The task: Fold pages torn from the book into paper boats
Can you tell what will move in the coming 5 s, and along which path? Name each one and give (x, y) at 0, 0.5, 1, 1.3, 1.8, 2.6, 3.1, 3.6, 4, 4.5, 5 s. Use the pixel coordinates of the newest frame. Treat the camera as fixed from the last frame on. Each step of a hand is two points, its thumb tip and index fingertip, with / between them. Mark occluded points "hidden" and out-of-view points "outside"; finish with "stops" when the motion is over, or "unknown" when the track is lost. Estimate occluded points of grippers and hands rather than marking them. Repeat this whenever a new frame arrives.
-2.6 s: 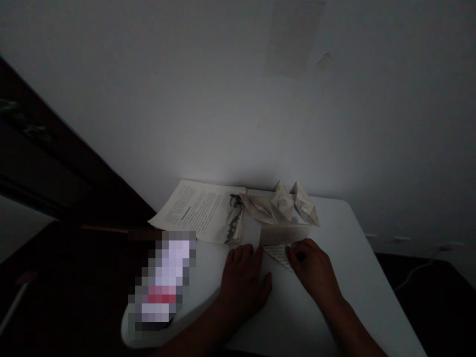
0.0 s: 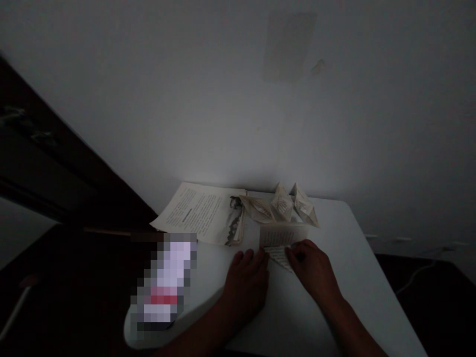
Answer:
right hand: (288, 249)/(291, 260) (288, 248)/(291, 260) (288, 249)/(291, 260) (287, 249)/(291, 260) (288, 249)/(292, 260) (288, 248)/(291, 260) (288, 249)/(293, 254) (278, 252)/(290, 255) (276, 255)/(288, 255) (280, 259)/(289, 258) (282, 261)/(290, 259)

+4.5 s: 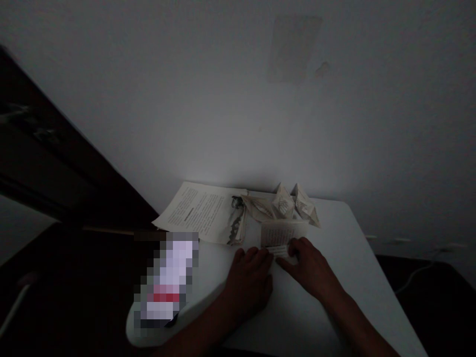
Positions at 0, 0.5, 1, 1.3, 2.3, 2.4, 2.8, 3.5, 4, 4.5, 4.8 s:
left hand: (272, 278)/(275, 258) (272, 278)/(275, 258) (273, 279)/(279, 262) (275, 281)/(280, 263) (285, 295)/(282, 265) (286, 296)/(282, 265) (286, 295)/(282, 266) (287, 294)/(284, 267) (285, 294)/(286, 267) (285, 291)/(283, 264) (284, 288)/(281, 261)
right hand: (282, 258)/(291, 257) (284, 260)/(292, 259) (286, 262)/(294, 260) (287, 262)/(294, 260) (288, 263)/(294, 262) (288, 262)/(294, 262) (291, 265)/(296, 263) (292, 266)/(297, 265) (292, 266)/(297, 265) (292, 265)/(297, 264) (291, 263)/(294, 261)

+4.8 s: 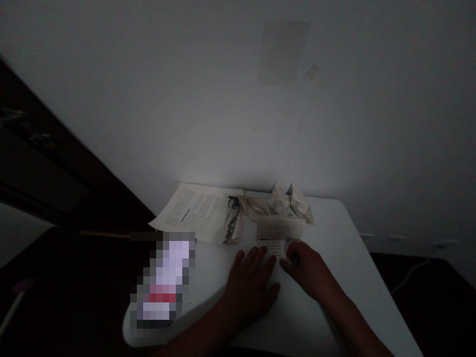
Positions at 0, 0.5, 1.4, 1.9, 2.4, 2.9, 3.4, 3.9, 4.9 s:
partly folded printed book page: (280, 242) (279, 242) (280, 242) (280, 243) (281, 243) (284, 251) (284, 253) (275, 278) (280, 271)
left hand: (278, 286)/(276, 259) (278, 285)/(278, 261) (278, 287)/(279, 263) (278, 288)/(279, 262) (278, 288)/(279, 263) (276, 287)/(278, 270) (260, 257)/(257, 238) (253, 253)/(259, 250) (257, 276)/(256, 277)
right hand: (286, 261)/(289, 259) (285, 261)/(289, 260) (287, 264)/(290, 261) (295, 269)/(298, 268) (301, 274)/(304, 272) (299, 247)/(301, 244) (299, 248)/(300, 249) (310, 273)/(297, 270) (298, 298)/(286, 282)

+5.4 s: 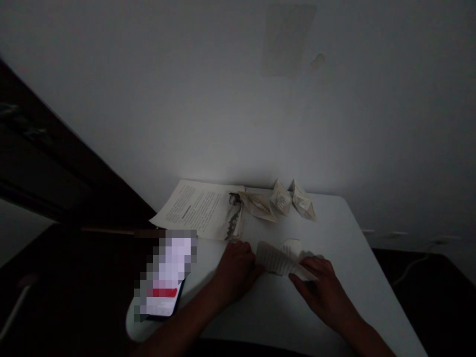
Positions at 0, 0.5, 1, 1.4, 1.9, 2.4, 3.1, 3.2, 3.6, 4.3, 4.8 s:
partly folded printed book page: (283, 262) (282, 260) (281, 258) (281, 258) (280, 259) (275, 249) stops
left hand: (261, 269)/(254, 269) (261, 266)/(254, 268) (262, 266)/(255, 266) (262, 267)/(254, 266) (256, 269)/(253, 267) (254, 262)/(253, 264) stops
right hand: (294, 277)/(292, 272) (295, 273)/(292, 266) (296, 271)/(303, 282) (297, 272)/(307, 284) (295, 270)/(305, 281) (293, 259)/(300, 261) (263, 263)/(271, 264) (263, 263)/(271, 263) (273, 263)/(280, 264) (281, 263)/(287, 264) (287, 262)/(291, 266)

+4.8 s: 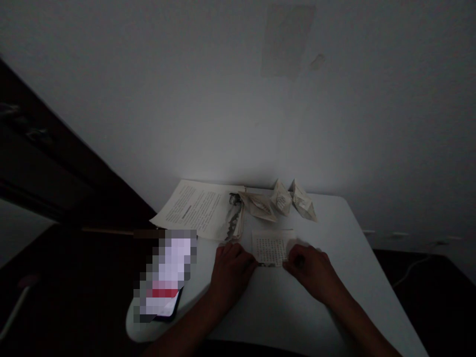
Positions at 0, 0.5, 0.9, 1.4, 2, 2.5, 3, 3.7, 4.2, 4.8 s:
partly folded printed book page: (274, 248) (274, 249) (275, 248) (272, 247) (279, 266) (278, 275) stops
left hand: (254, 262)/(253, 263) (254, 262)/(253, 263) (253, 262)/(252, 262) (252, 262)/(252, 253) (252, 262)/(254, 261) (259, 270)/(263, 266) stops
right hand: (287, 262)/(291, 266) (297, 262)/(302, 265) (306, 263)/(308, 265) (297, 252)/(297, 234) (307, 276)/(297, 273) (287, 286)/(267, 270) (267, 275)/(265, 248) (266, 255)/(271, 246) (277, 232)/(282, 235) (282, 243)/(280, 236)

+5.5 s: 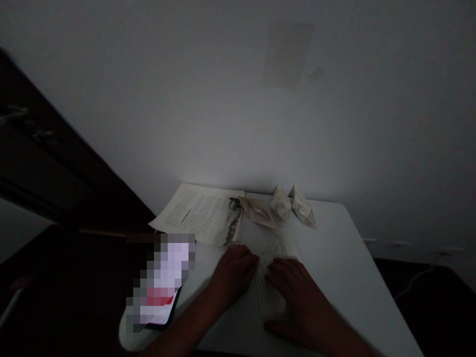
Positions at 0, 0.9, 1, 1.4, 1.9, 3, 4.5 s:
partly folded printed book page: (280, 272) (280, 271) (279, 271) (280, 267) (284, 259) stops
left hand: (254, 265)/(259, 262) (252, 273)/(261, 265) (250, 275)/(261, 266) (263, 309)/(270, 274) (269, 296)/(265, 297) (259, 271)/(258, 273) (260, 281)/(269, 273)
right hand: (275, 327)/(265, 279) (275, 316)/(268, 272) (275, 310)/(269, 271) (277, 289)/(276, 260) (278, 300)/(273, 267) (285, 289)/(276, 284) (287, 264)/(295, 282)

